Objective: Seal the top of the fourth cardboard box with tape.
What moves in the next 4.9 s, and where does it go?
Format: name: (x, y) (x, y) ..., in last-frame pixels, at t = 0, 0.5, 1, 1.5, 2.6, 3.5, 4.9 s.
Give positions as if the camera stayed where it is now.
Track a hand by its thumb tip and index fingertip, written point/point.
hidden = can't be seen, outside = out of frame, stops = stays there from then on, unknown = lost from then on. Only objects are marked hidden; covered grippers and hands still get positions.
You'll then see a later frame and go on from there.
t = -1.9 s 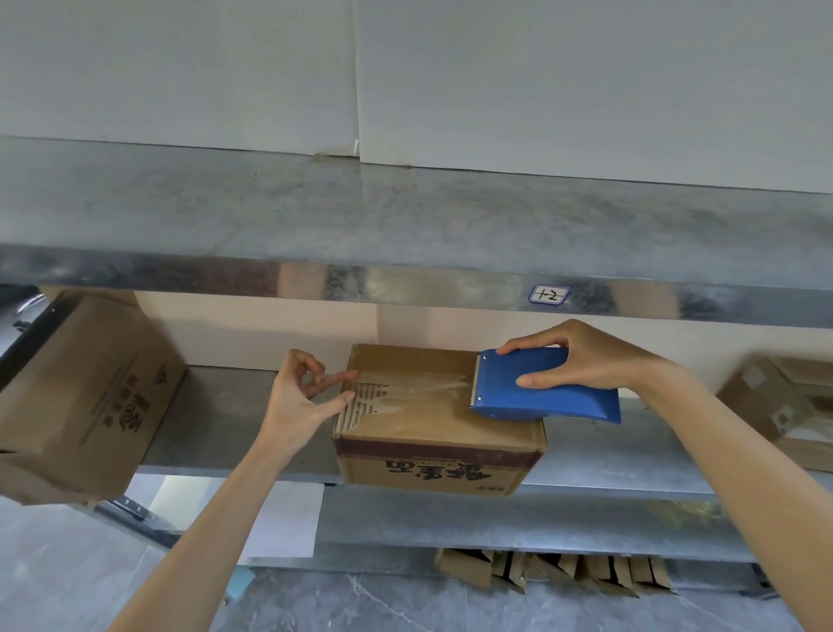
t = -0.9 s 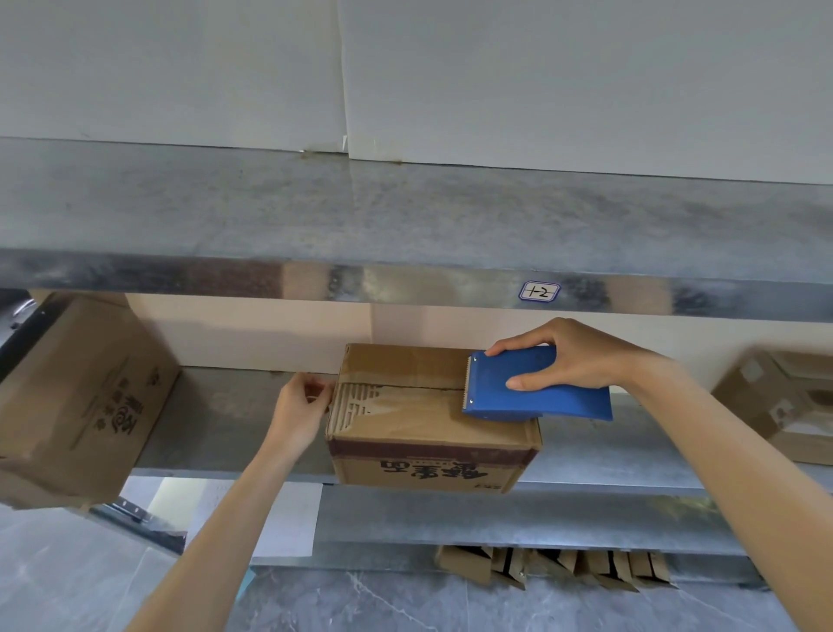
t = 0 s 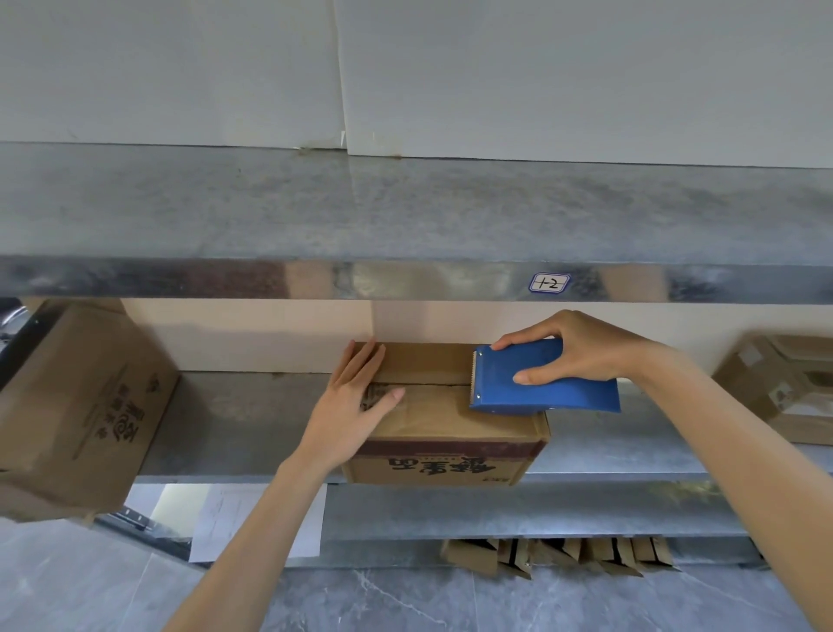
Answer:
blue tape dispenser: (543, 378) (543, 379) (558, 383) (600, 376) (627, 389) (563, 402) (568, 402)
left hand: (402, 387)/(385, 341) (422, 397)/(382, 340) (423, 397)/(383, 341) (423, 401)/(385, 341) (421, 402)/(385, 341) (429, 397)/(380, 340) (416, 401)/(381, 342)
right hand: (512, 376)/(492, 345) (516, 378)/(491, 342) (531, 384)/(494, 344) (579, 379)/(537, 343) (598, 397)/(564, 358) (548, 406)/(537, 355) (484, 365)/(476, 333)

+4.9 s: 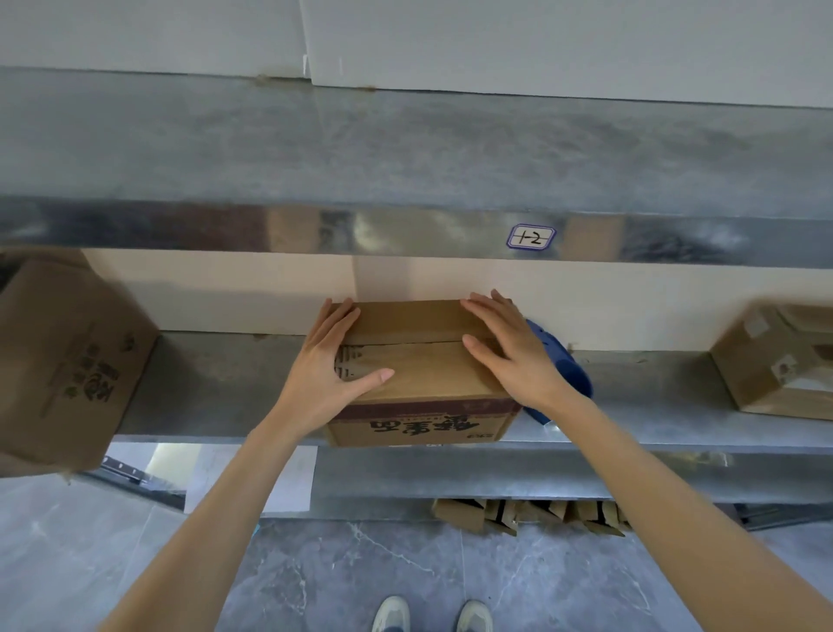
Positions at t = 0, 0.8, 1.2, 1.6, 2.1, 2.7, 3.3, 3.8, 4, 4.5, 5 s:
small cardboard box with maroon stripe: (424, 373) (424, 373) (424, 373) (424, 373) (424, 373) (424, 373) (424, 373) (424, 373) (424, 373) (405, 361) (398, 364)
left hand: (392, 366)/(358, 303) (391, 380)/(394, 325) (384, 348)/(367, 305) (392, 381)/(399, 324) (390, 359)/(372, 306) (379, 348)/(357, 299) (392, 359)/(378, 306) (383, 358)/(370, 312) (388, 370)/(378, 315) (357, 345)/(343, 304) (348, 347)/(309, 329)
right hand: (467, 330)/(461, 296) (456, 363)/(434, 320) (473, 325)/(464, 289) (452, 364)/(426, 329) (454, 348)/(442, 306) (465, 330)/(459, 299) (456, 340)/(454, 297) (477, 324)/(483, 294) (477, 324)/(482, 294) (477, 338)/(473, 306) (463, 351)/(455, 319)

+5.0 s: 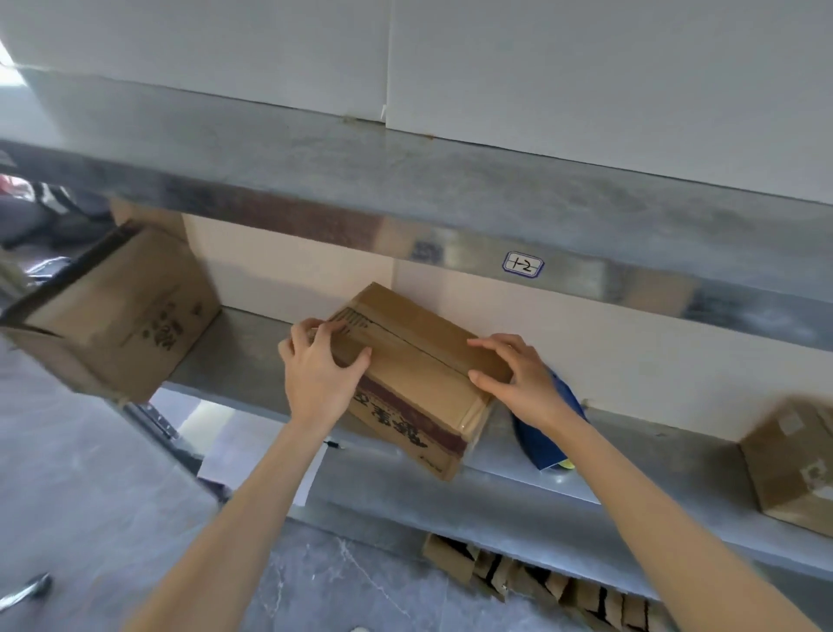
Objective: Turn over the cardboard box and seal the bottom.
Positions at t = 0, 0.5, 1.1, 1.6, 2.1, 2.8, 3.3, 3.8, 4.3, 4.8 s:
blue tape dispenser: (549, 422) (549, 422) (549, 422) (555, 417) (551, 417) (587, 401) (535, 437) (508, 463) (507, 468) (539, 457)
left hand: (368, 346)/(340, 325) (394, 363)/(353, 328) (398, 370)/(376, 339) (400, 371)/(380, 343) (394, 380)/(377, 347) (418, 379)/(409, 344) (434, 383)/(451, 343) (402, 411)/(450, 392) (400, 423)/(439, 414) (417, 422)/(421, 396)
right hand: (469, 373)/(468, 342) (458, 395)/(457, 361) (528, 380)/(522, 361) (535, 426)/(544, 387) (543, 433)/(538, 385) (574, 389)/(581, 337) (517, 451)/(497, 388) (498, 481)/(471, 423) (498, 485)/(468, 431) (527, 472)/(492, 428)

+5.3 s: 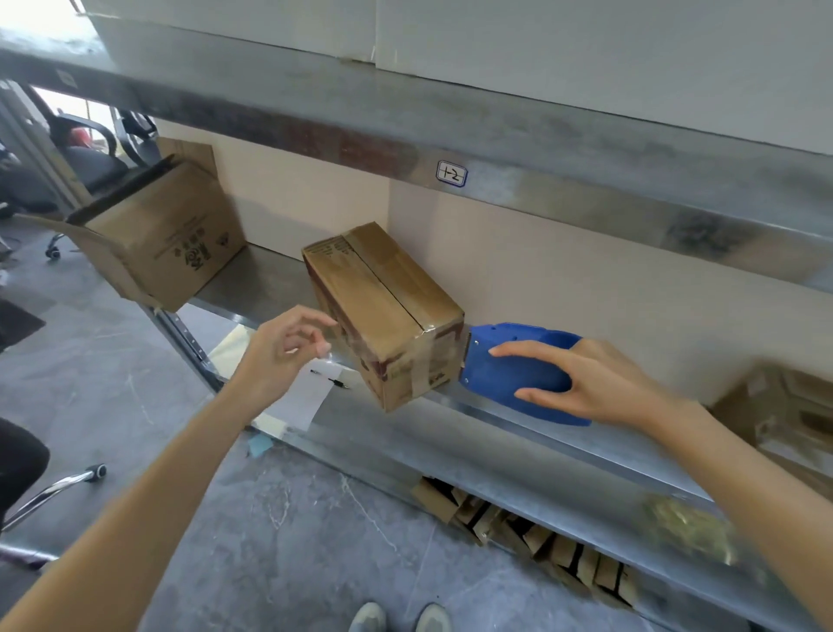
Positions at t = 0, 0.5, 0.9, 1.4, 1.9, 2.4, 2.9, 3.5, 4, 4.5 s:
small cardboard box with maroon stripe: (384, 313) (384, 313) (384, 313) (384, 313) (384, 313) (384, 313) (384, 313) (388, 314) (360, 315) (360, 314)
blue tape dispenser: (526, 371) (541, 375) (541, 371) (540, 365) (539, 363) (535, 358) (533, 358) (526, 344) (446, 338) (457, 327)
left hand: (332, 341)/(337, 325) (366, 352)/(373, 331) (373, 352)/(381, 330) (381, 359)/(381, 336) (360, 342)/(371, 325) (367, 350)/(373, 326) (372, 360)/(373, 329) (406, 365)/(376, 327) (335, 361)/(328, 313) (334, 361)/(327, 317)
right hand: (519, 384)/(492, 341) (536, 388)/(513, 345) (532, 386)/(510, 343) (530, 384)/(511, 341) (529, 384)/(510, 342) (529, 381)/(510, 338) (527, 379)/(508, 336) (522, 357)/(503, 314) (465, 362)/(436, 326) (476, 355)/(448, 318)

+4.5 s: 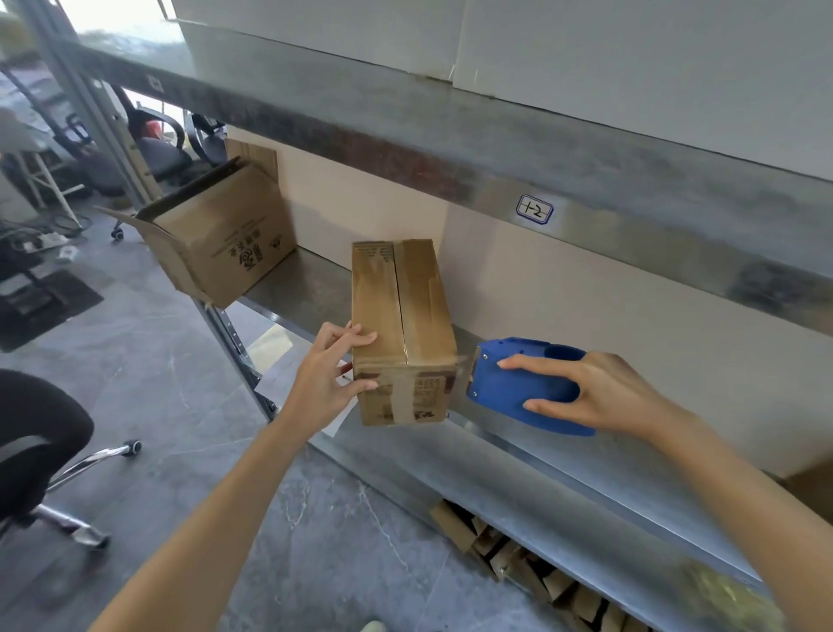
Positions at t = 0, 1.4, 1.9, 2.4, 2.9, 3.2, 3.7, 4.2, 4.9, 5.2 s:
blue tape dispenser: (532, 384) (518, 355) (516, 368) (523, 375) (527, 367) stops
left hand: (377, 382)/(375, 337) (383, 378)/(379, 331) (381, 378)/(378, 332) (383, 380)/(378, 333) (394, 383)/(386, 327) (394, 374)/(387, 322) (405, 367)/(386, 326) (399, 365)/(385, 324) (376, 359)/(380, 330) (366, 348)/(382, 324)
right hand: (531, 398)/(504, 356) (498, 387)/(481, 345) (514, 372)/(512, 334) (511, 381)/(525, 336) (474, 365)/(491, 291) (434, 369)/(430, 321) (419, 370)/(430, 332) (423, 364)/(430, 330) (430, 352)/(428, 336) (441, 339)/(430, 326)

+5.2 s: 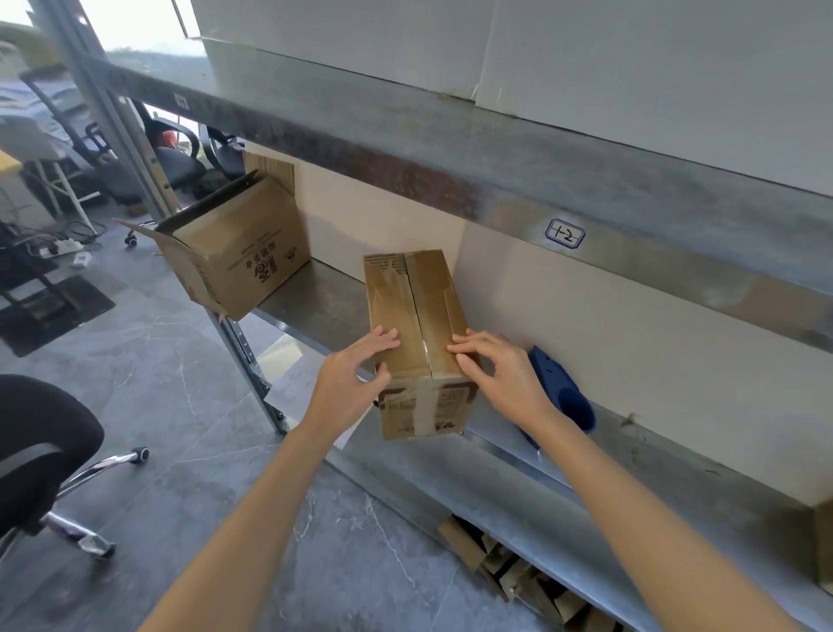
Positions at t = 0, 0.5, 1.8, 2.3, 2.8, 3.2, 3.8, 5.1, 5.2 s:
small cardboard box with maroon stripe: (419, 344) (418, 344) (417, 343) (418, 341) (419, 344) (419, 345) (394, 333) (381, 321) (384, 319)
left hand: (384, 366)/(400, 341) (412, 367)/(401, 340) (370, 376)/(393, 345) (384, 366)/(395, 341) (411, 370)/(399, 342) (410, 387)/(401, 346) (362, 371)/(347, 346) (337, 310)/(330, 267) (337, 306)/(334, 262)
right hand: (460, 357)/(449, 344) (456, 359)/(450, 347) (473, 361)/(455, 337) (461, 357)/(454, 337) (454, 372)/(451, 344) (453, 383)/(449, 347) (381, 416)/(384, 375) (416, 340)/(432, 300) (423, 347)/(434, 307)

